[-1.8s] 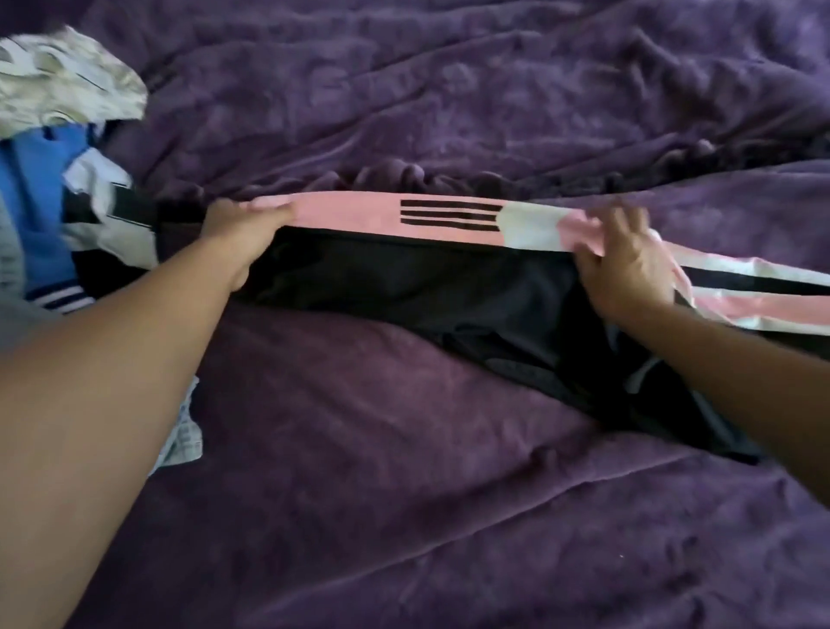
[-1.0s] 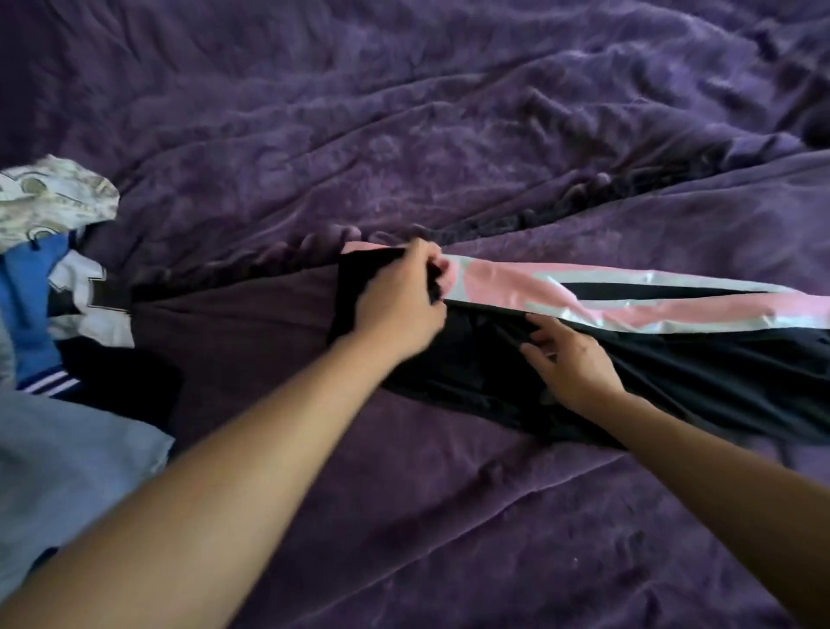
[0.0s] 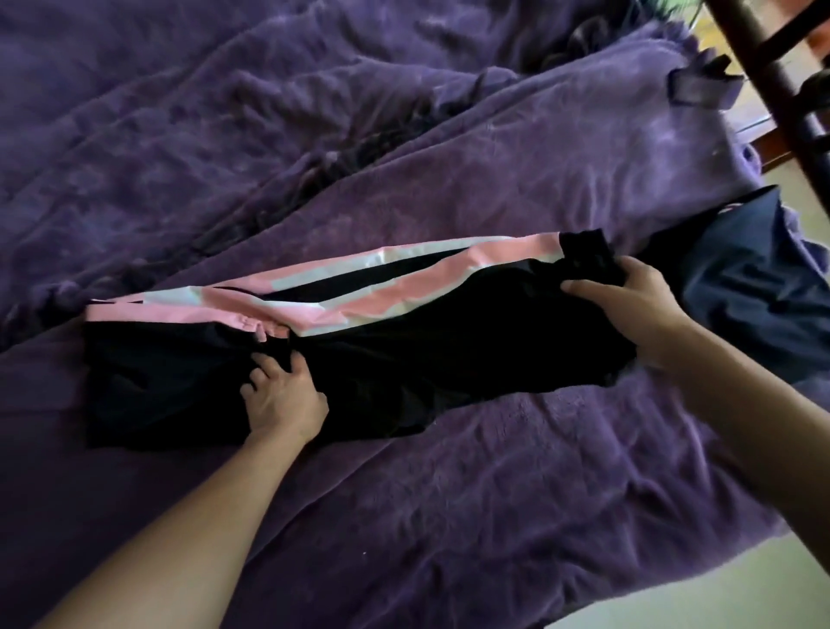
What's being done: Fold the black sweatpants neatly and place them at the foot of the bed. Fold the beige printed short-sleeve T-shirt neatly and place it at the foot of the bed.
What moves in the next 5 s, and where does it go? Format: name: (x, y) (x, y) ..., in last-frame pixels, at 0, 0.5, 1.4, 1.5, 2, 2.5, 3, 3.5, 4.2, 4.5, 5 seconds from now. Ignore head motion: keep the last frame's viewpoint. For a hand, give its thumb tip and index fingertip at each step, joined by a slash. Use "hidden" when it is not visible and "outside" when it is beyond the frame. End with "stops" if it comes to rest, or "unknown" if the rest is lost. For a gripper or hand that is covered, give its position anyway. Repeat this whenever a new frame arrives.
black sweatpants with pink and white stripes: (376, 350) (303, 350) (246, 361) (222, 368) (260, 354) (271, 401) (464, 425) (640, 193) (634, 155) stops
left hand: (319, 390)/(290, 355) (284, 414)/(278, 381) (173, 415)/(183, 398) (98, 449)/(112, 430) (112, 373)/(77, 358) (161, 420)/(166, 388) (408, 439)/(407, 394) (702, 168)/(685, 129) (627, 240)/(602, 216) (530, 361)/(515, 343) outside
right hand: (560, 285)/(581, 276) (303, 367)/(313, 332) (195, 351)/(219, 336) (121, 365)/(138, 348) (245, 358)/(255, 313) (238, 395)/(251, 333) (512, 422)/(543, 355) (774, 127)/(802, 52) (719, 158)/(734, 103) (647, 296)/(635, 273) outside

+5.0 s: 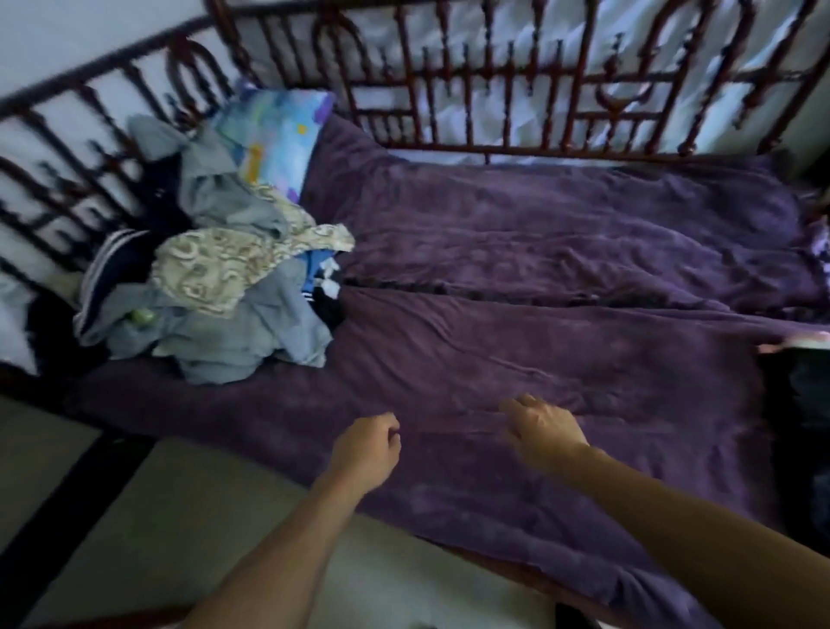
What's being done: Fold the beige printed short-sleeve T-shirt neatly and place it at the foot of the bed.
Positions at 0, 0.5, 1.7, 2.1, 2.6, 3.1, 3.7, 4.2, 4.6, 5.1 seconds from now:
beige letter-print short-sleeve shirt: (227, 263) (227, 263) (211, 256) (203, 225) (182, 148) (155, 195) (188, 284) (188, 291) (191, 297) (160, 277)
left hand: (397, 430)/(399, 423) (231, 397)/(236, 395) (179, 292)/(186, 280) (184, 259)/(195, 247) (127, 165)/(119, 166) (58, 157)/(45, 165) (161, 280)/(161, 259) (128, 299)/(127, 300) (205, 301)/(222, 295) (121, 222)/(122, 223)
right hand: (506, 425)/(503, 408) (343, 363)/(344, 353) (226, 288)/(231, 288) (227, 237)/(222, 241) (180, 90)/(162, 98) (207, 137)/(201, 143) (217, 305)/(213, 297) (231, 286)/(236, 292) (211, 319)/(207, 335) (185, 268)/(194, 283)

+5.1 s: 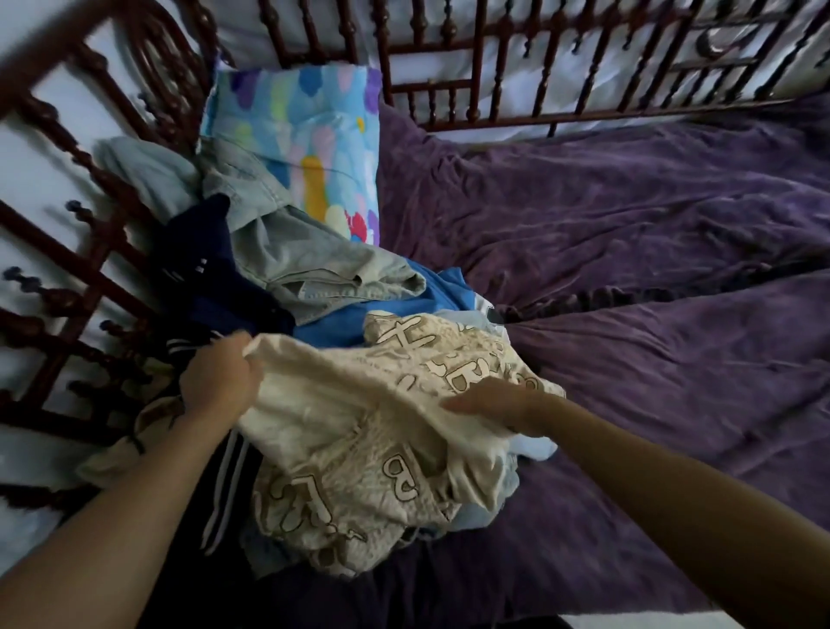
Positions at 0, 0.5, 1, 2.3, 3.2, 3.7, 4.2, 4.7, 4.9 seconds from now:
beige letter-print short-sleeve shirt: (396, 428) (402, 449) (430, 426) (394, 430) outside outside outside outside outside
left hand: (248, 351)/(249, 354) (314, 436)/(305, 444) (391, 335)/(355, 309) (301, 373)/(273, 353) (640, 246)/(537, 233) outside outside outside outside
right hand: (442, 402)/(458, 419) (410, 347)/(410, 349) (457, 437)/(453, 429) (447, 225)/(433, 231) outside outside outside outside outside

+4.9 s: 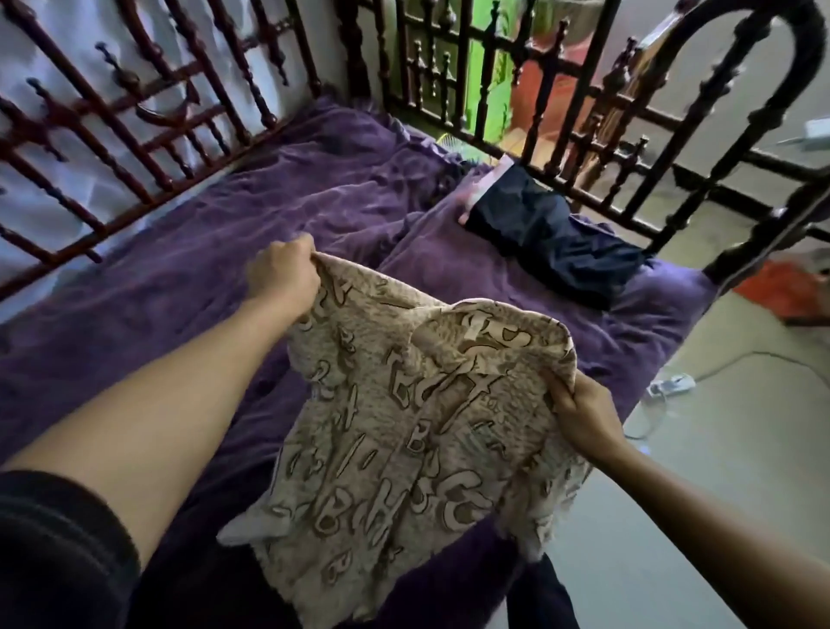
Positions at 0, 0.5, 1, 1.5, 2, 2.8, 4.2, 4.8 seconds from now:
beige letter-print short-sleeve shirt: (409, 441) (478, 373) (465, 367) (433, 362) (433, 358) (450, 376) (410, 314) (410, 336)
left hand: (298, 259)/(307, 254) (425, 239)/(420, 233) (339, 423)/(322, 432) (265, 374)/(274, 385) (265, 381)/(267, 379) (394, 564)/(384, 573) (280, 375)/(272, 374) (422, 387)/(405, 366)
right hand: (546, 371)/(539, 380) (577, 306)/(584, 311) (415, 302)/(432, 307) (391, 268)/(390, 271) (401, 336)/(393, 320) (542, 449)/(527, 422) (411, 212)/(422, 221) (486, 280)/(500, 275)

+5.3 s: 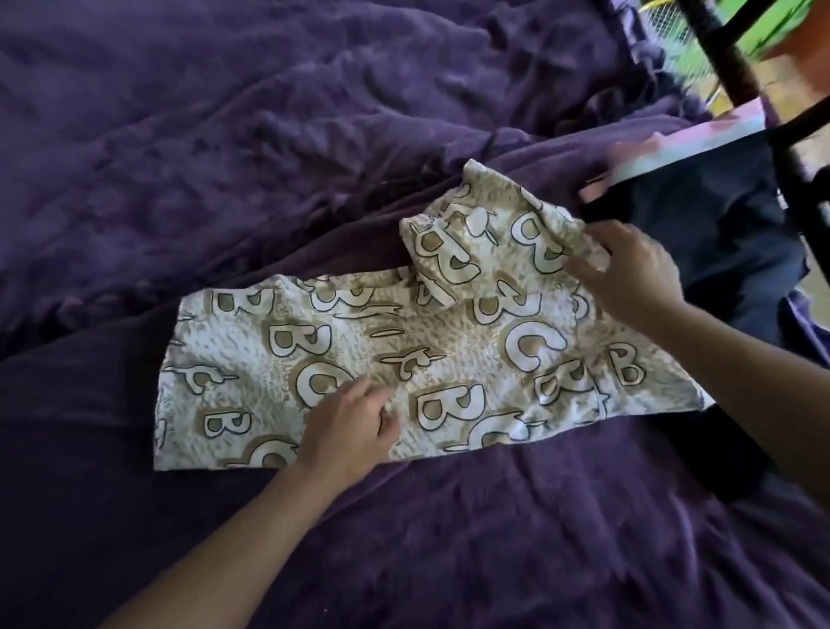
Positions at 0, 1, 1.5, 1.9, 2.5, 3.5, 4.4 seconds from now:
beige letter-print short-sleeve shirt: (434, 363) (438, 348) (444, 342) (437, 342) (446, 338) (401, 364) (327, 378)
left hand: (402, 408)/(397, 387) (509, 236)/(486, 260) (441, 136)/(429, 128) (440, 262)/(449, 257) (440, 214)/(419, 184) (459, 385)/(468, 345) (382, 449)/(381, 412)
right hand: (562, 257)/(584, 231) (563, 244)/(551, 207) (565, 176)/(575, 165) (543, 304)/(535, 292) (492, 193)/(498, 172) (568, 313)/(596, 314) (467, 323)/(487, 315)

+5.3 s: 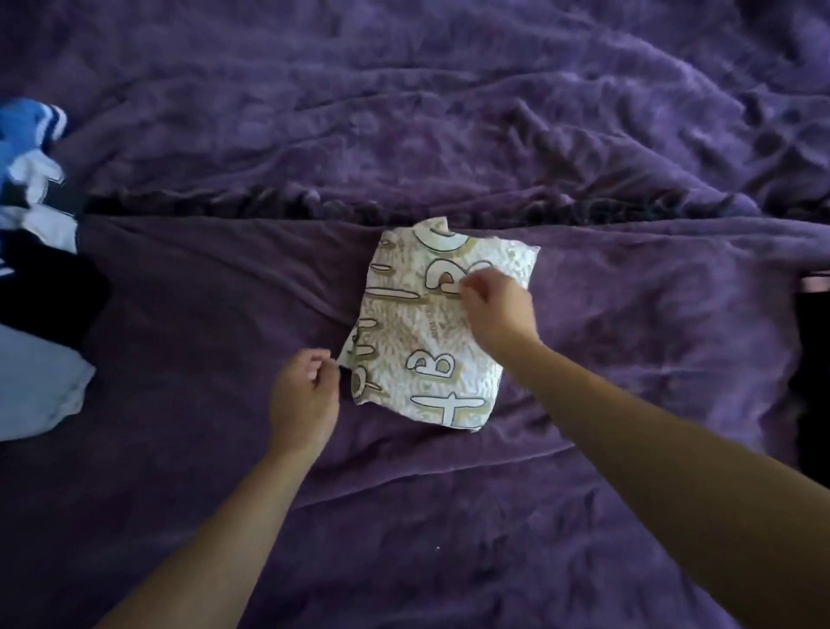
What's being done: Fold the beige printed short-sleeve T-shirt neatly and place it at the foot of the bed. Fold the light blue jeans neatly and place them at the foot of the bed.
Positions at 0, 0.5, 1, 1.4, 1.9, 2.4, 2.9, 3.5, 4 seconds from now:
beige letter-print short-sleeve shirt: (434, 324) (445, 317) (503, 360) outside outside outside outside hidden hidden
left hand: (328, 362)/(330, 354) (413, 330)/(408, 290) (465, 304)/(458, 277) (703, 406)/(681, 365) outside outside outside outside unknown
right hand: (468, 289)/(459, 286) (459, 351)/(494, 321) (502, 367)/(544, 325) (785, 480)/(823, 421) outside outside outside/(811, 607) outside outside

